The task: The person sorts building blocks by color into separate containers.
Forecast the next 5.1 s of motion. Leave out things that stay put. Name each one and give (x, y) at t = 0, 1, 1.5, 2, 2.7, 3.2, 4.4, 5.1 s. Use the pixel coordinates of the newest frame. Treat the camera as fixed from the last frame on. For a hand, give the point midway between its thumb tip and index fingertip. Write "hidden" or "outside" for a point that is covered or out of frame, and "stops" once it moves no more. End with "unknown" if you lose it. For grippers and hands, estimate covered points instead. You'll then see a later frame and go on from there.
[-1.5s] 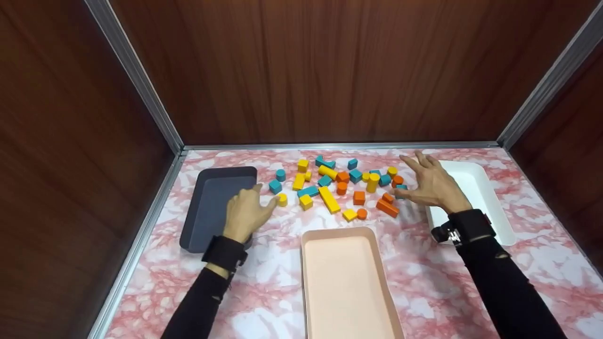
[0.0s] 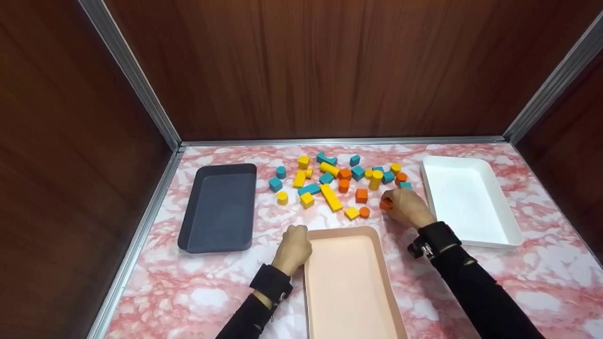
long orange rectangular block: (388, 206) (368, 216) (357, 248) (358, 252) (363, 252) stops
right hand: (389, 203) (365, 216) (355, 247) (357, 252) (352, 248) (363, 190) (377, 179) (378, 178)

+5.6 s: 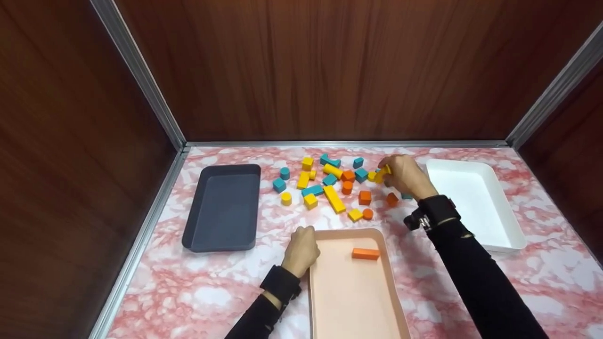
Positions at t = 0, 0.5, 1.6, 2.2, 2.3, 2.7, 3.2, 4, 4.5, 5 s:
tall yellow cylinder: (382, 174) (380, 170) (361, 219) (299, 180) (284, 173) (249, 162) (251, 174) hidden hidden (250, 178)
left hand: (318, 239) (318, 237) (361, 215) (301, 176) (287, 169) (255, 157) (256, 168) (260, 171) (282, 160) (303, 194)
right hand: (385, 171) (383, 168) (374, 218) (384, 225) (385, 232) (385, 239) stops

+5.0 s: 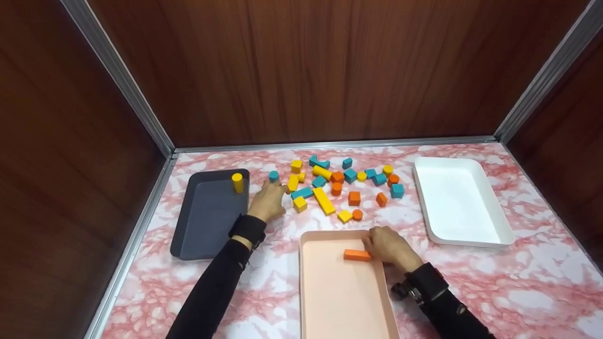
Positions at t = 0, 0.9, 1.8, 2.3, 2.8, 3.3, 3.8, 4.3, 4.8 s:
short yellow cylinder: hidden hidden (220, 170) (218, 186) (220, 187) stops
left hand: (292, 197) (287, 198) (227, 166) (223, 182) (229, 185) (228, 181) (238, 153) (283, 178) (278, 189)

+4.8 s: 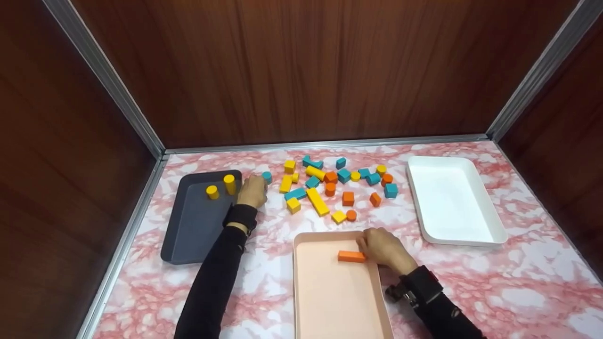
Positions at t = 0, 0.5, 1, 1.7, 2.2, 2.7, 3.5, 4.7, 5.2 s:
teal cube: hidden hidden (277, 191) (332, 220) (339, 220) (380, 179) (425, 157) (417, 168) (417, 170)
left hand: (271, 190) (270, 188) (292, 188) (342, 221) (339, 220) (304, 235) stops
right hand: (365, 241) (364, 241) (367, 224) (343, 211) (347, 212) (385, 175) (426, 155) (416, 167) (417, 156)

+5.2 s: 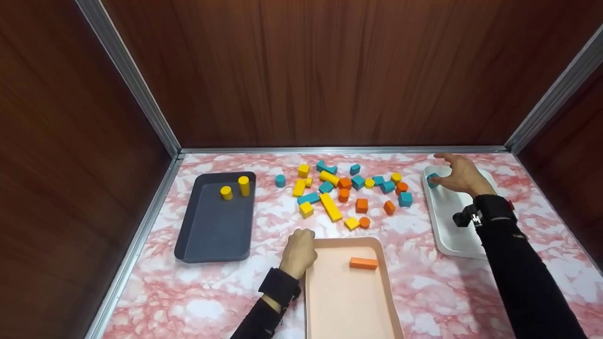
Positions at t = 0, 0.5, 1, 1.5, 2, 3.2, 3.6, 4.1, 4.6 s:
teal cube: (405, 199) (405, 199) (403, 200) (404, 199) (416, 182) (453, 177) (448, 181) stops
right hand: (434, 166) (406, 188) (403, 203) (405, 203) (415, 184) (454, 177) (450, 180) (450, 179) (455, 173)

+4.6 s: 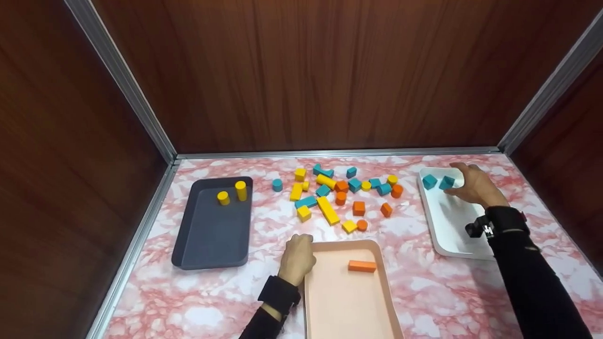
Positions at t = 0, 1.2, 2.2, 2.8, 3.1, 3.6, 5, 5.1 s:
small orange wedge block: (386, 209) (384, 208) (387, 200) (344, 228) (331, 248) (328, 264) stops
right hand: (450, 175) (385, 208) (386, 202) (344, 230) (332, 250) (330, 265) (351, 232) (361, 227)

